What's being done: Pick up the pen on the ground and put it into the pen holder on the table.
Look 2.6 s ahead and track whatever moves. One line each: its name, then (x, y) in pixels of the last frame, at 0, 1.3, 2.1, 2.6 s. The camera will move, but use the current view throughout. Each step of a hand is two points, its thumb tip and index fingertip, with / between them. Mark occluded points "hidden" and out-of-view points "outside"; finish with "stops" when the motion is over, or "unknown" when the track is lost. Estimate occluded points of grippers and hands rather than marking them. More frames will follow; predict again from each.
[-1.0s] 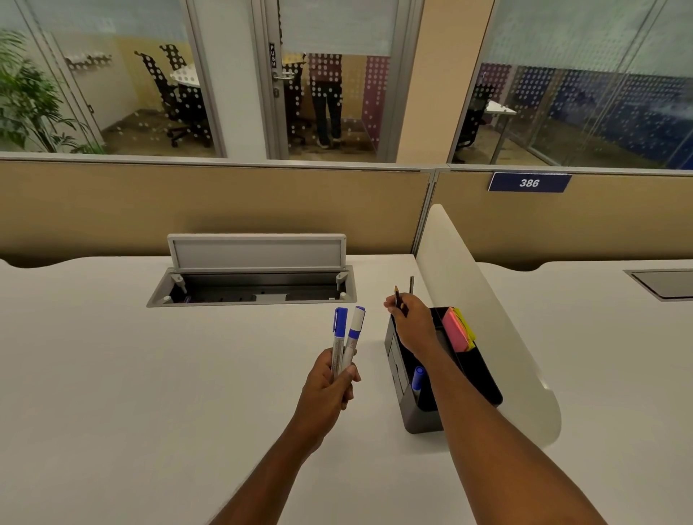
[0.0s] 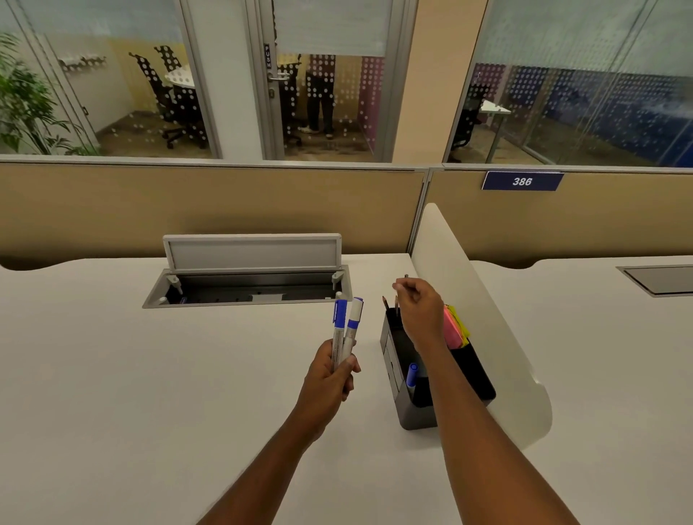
bunch of blue and white markers: (345, 330) (423, 325) (439, 370) (435, 379)
left hand: (353, 354)/(354, 343) (366, 344)/(368, 338) (343, 376)/(351, 377) (338, 385)/(347, 387)
right hand: (400, 286)/(399, 282) (419, 299)/(422, 283) (432, 355)/(432, 341) (425, 379)/(426, 367)

